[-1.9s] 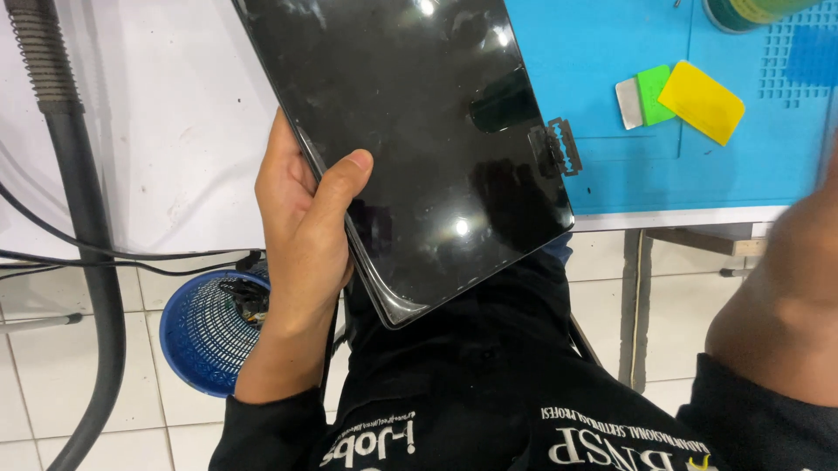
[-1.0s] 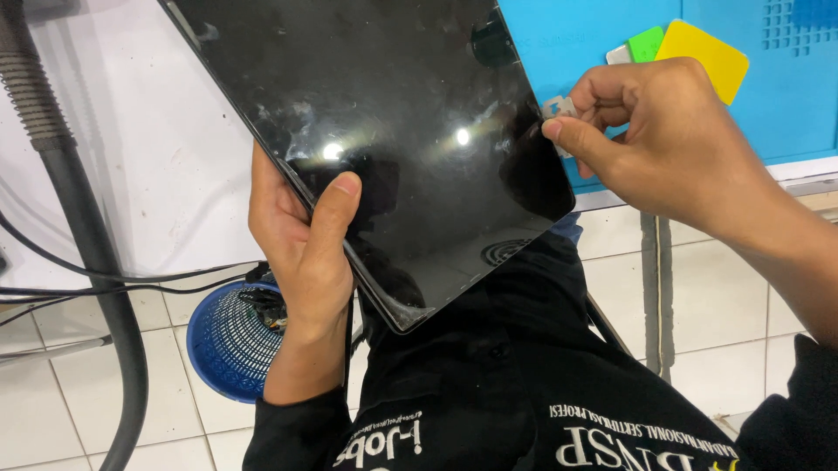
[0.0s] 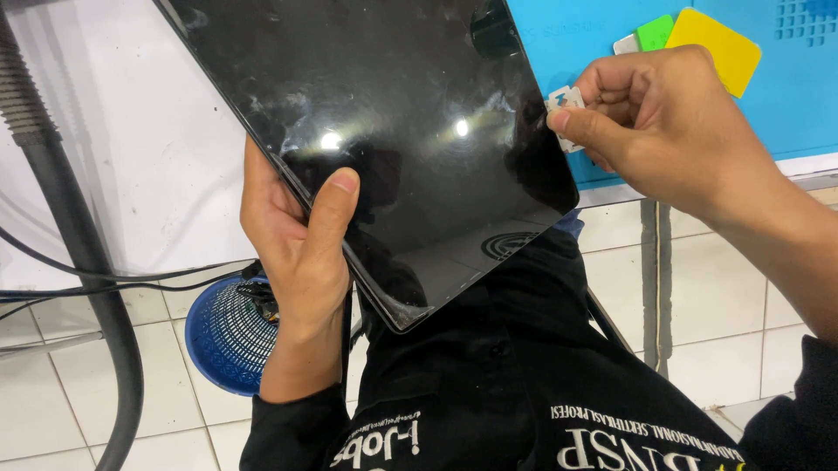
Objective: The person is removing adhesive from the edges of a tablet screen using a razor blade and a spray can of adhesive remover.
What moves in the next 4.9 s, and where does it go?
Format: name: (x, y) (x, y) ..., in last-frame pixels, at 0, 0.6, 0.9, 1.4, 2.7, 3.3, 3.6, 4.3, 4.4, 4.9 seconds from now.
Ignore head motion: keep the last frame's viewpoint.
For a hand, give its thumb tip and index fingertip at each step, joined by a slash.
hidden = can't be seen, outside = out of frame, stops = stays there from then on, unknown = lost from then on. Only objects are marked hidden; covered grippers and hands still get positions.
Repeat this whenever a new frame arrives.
black tablet: (388, 115) (390, 114) (390, 114) (389, 113) (390, 113) (391, 113) (396, 111) (400, 103) stops
metal razor blade: (567, 118) (567, 116) (567, 116) (566, 115) (569, 116) (570, 118) (572, 118) (594, 122) (588, 123) (581, 126)
left hand: (345, 168)/(289, 93) (344, 164)/(293, 92) (346, 163)/(290, 91) (346, 162)/(290, 89) (346, 166)/(292, 93) (349, 165)/(289, 93) (352, 164)/(305, 96) (356, 156)/(308, 84) stops
right hand: (552, 116)/(607, 144) (551, 114)/(607, 143) (550, 113)/(597, 138) (550, 113)/(586, 142) (548, 114)/(581, 144) (554, 117)/(594, 143) (564, 123)/(592, 143) (582, 114)/(609, 132) (573, 119)/(606, 145) (566, 120)/(600, 151)

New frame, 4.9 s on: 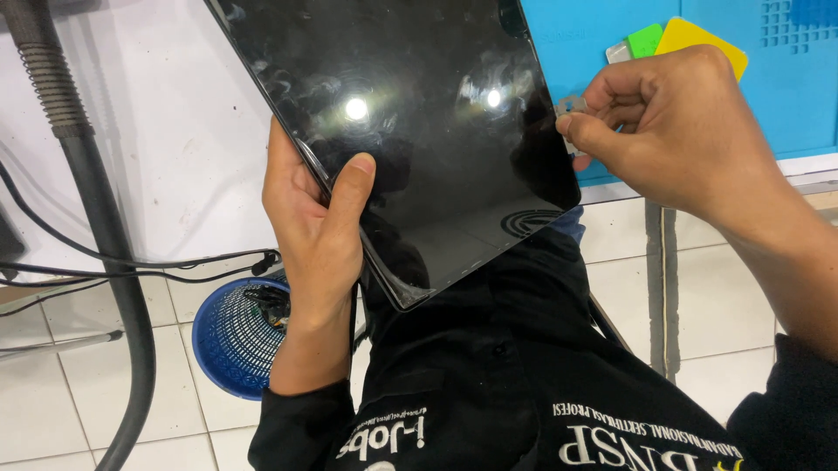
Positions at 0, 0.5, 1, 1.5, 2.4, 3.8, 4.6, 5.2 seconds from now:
black tablet: (405, 102) (403, 105) (388, 109) (380, 103) stops
metal razor blade: (574, 123) (574, 124) (582, 122) (581, 121) (587, 125) (589, 119) stops
left hand: (363, 150)/(323, 84) (366, 157)/(313, 86) (370, 185)/(299, 112) (370, 187)/(307, 121) (371, 194)/(310, 129) (376, 195)/(319, 130) (377, 195)/(315, 126) (377, 196)/(312, 125)
right hand: (562, 122)/(594, 150) (561, 122)/(577, 144) (569, 122)/(584, 137) (575, 118)/(586, 145) (572, 120)/(581, 131) (572, 110)/(588, 132) stops

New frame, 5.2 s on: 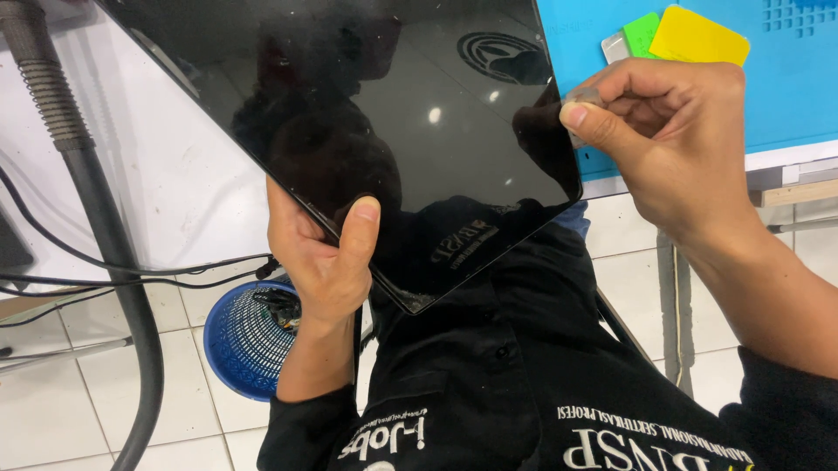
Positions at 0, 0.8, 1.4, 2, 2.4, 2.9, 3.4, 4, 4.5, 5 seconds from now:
right hand: (561, 109)/(586, 124) (560, 109)/(585, 123) (558, 109)/(585, 124) (559, 110)/(584, 124) (561, 107)/(581, 127) (561, 104)/(576, 124) (558, 106)/(583, 126) (559, 108)/(584, 120) (561, 109)/(578, 139) (574, 119)/(583, 141)

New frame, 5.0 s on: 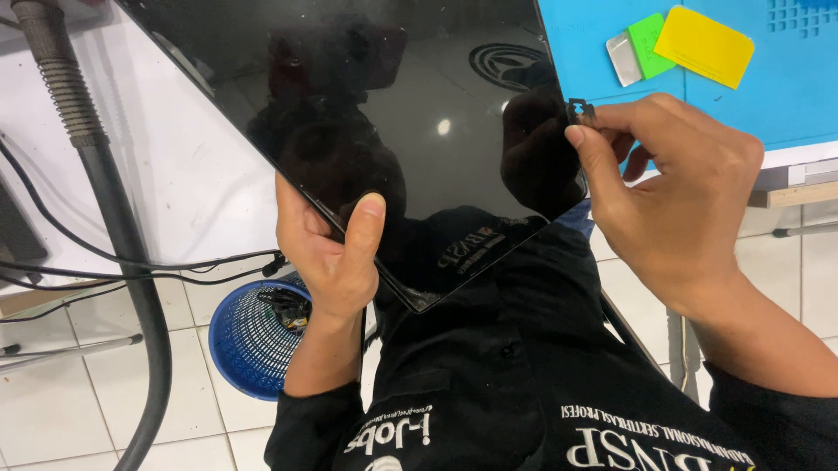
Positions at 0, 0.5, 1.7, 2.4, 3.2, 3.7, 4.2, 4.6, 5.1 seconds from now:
left hand: (374, 195)/(318, 133) (374, 193)/(325, 135) (376, 192)/(323, 132) (377, 191)/(322, 131) (377, 192)/(325, 133) (376, 194)/(325, 135) (375, 192)/(318, 130) (375, 190)/(315, 129) (371, 184)/(307, 117)

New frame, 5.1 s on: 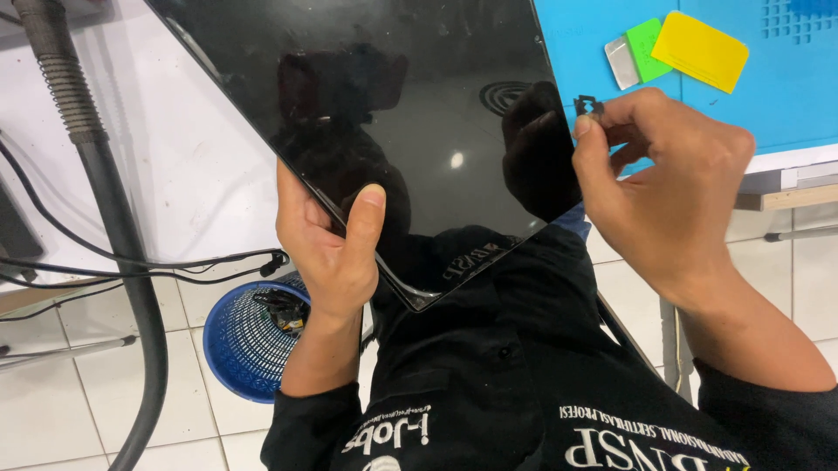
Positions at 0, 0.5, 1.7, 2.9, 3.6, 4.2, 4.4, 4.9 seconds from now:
left hand: (374, 184)/(311, 118) (376, 184)/(310, 119) (377, 190)/(319, 128) (376, 193)/(321, 132) stops

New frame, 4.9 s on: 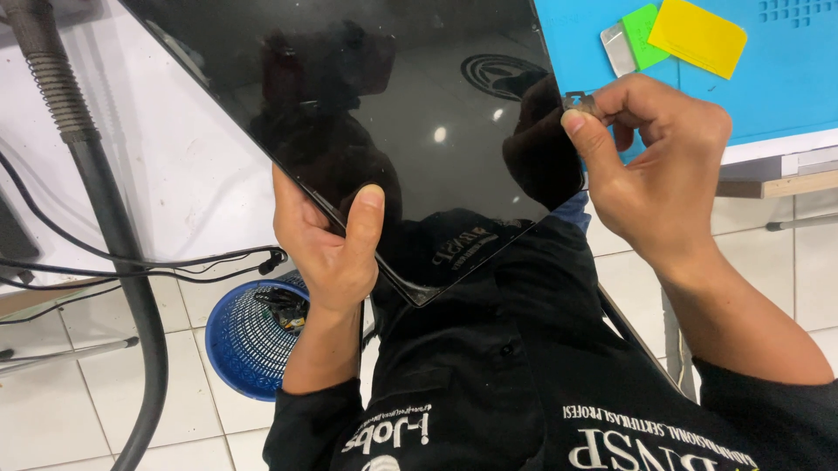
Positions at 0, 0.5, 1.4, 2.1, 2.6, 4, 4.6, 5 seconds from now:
right hand: (573, 111)/(590, 134) (565, 108)/(584, 127) (561, 106)/(585, 126) (556, 112)/(584, 124) stops

